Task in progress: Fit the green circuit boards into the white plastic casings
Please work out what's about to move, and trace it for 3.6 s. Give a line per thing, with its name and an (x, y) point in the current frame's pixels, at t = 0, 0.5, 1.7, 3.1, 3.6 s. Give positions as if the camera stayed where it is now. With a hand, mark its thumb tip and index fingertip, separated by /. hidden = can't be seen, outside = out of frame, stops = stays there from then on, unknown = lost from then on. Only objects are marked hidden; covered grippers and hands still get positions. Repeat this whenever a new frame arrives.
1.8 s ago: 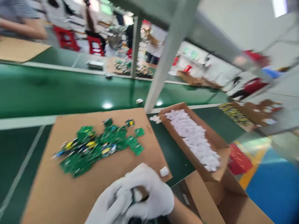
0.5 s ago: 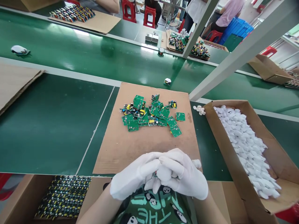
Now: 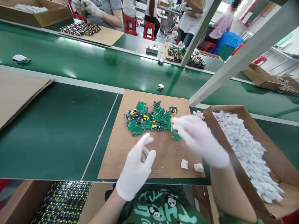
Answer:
green circuit board: (173, 127) (176, 95) stops
white plastic casing: (176, 123) (177, 93) stops
green circuit board: (136, 129) (138, 130) (169, 152) (175, 167) (178, 165)
white plastic casing: (185, 164) (185, 164) (187, 160) (180, 168) (179, 163)
left hand: (152, 147)/(150, 135) (142, 137)/(137, 124) (165, 152)/(170, 141) (172, 175)/(174, 157) (172, 175)/(172, 153)
right hand: (178, 127)/(172, 124) (179, 113)/(179, 102) (186, 162)/(186, 162) (182, 170)/(181, 166) (180, 172)/(184, 161)

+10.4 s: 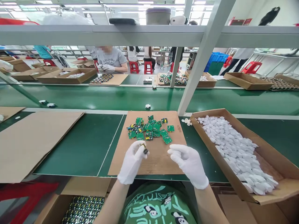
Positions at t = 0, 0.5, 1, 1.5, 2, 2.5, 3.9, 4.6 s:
green circuit board: (144, 149) (151, 144) (148, 150) (150, 154) (149, 155) (153, 152) (147, 157) (148, 162)
white plastic casing: (171, 151) (160, 138) (151, 136) (151, 141) (149, 144) (151, 144) (140, 147) (142, 153)
left hand: (145, 144)/(146, 143) (149, 137)/(153, 135) (150, 155)/(149, 143) (151, 156)/(150, 145) (150, 158)/(150, 148) (142, 162)/(137, 142) (147, 157)/(154, 160) (151, 157)/(154, 164)
right hand: (171, 154)/(170, 147) (163, 142)/(161, 141) (157, 143)/(155, 140) (155, 151)/(153, 146) (151, 156)/(150, 150) (152, 158)/(153, 146) (147, 168)/(143, 148) (147, 174)/(144, 157)

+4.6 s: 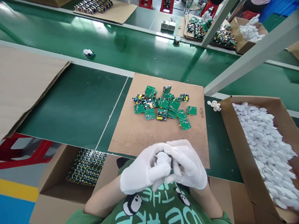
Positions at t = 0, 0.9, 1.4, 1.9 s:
white plastic casing: (163, 161) (164, 169) (161, 163) (162, 160)
left hand: (173, 162)/(173, 167) (171, 165)/(168, 183) (163, 149)/(170, 169) (178, 173)/(174, 162)
right hand: (161, 177)/(160, 156) (170, 183)/(172, 160) (160, 169)/(158, 162) (165, 169)/(170, 153)

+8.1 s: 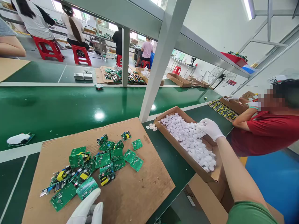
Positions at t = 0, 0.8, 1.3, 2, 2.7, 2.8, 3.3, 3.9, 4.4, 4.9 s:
bunch of white plastic casings: (199, 128) (169, 157) (114, 209) outside (127, 217) (127, 216) (109, 223) (92, 212) (101, 211) (104, 214)
white plastic casing: hidden hidden hidden hidden (143, 197) (145, 195) (151, 181) (157, 168) stops

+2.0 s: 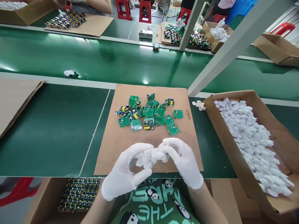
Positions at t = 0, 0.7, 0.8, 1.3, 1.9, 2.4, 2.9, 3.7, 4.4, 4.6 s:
bunch of white plastic casings: (151, 156) (160, 158) (160, 158) (146, 152) (137, 139) (143, 142) (144, 145) (137, 140) (143, 142) (140, 144)
white plastic casing: hidden (174, 155) (175, 155) (184, 149) (192, 143) stops
small clump of white plastic casings: hidden hidden hidden hidden hidden hidden (156, 146) (183, 153) (184, 156) (185, 156)
left hand: (148, 167)/(149, 148) (153, 171)/(167, 167) (153, 169)/(165, 167) (141, 158)/(144, 143) (132, 145)/(131, 131) (141, 146)/(145, 138) (146, 148)/(148, 143) (154, 158)/(157, 143) (134, 147)/(137, 136) (127, 147)/(132, 136)
right hand: (167, 145)/(162, 142) (169, 148)/(167, 147) (173, 144)/(171, 143) (187, 145)/(186, 139) (143, 146)/(147, 131) (148, 146)/(150, 144) (154, 146)/(153, 142) (185, 156)/(181, 144) (169, 159)/(170, 144) (148, 153)/(149, 136)

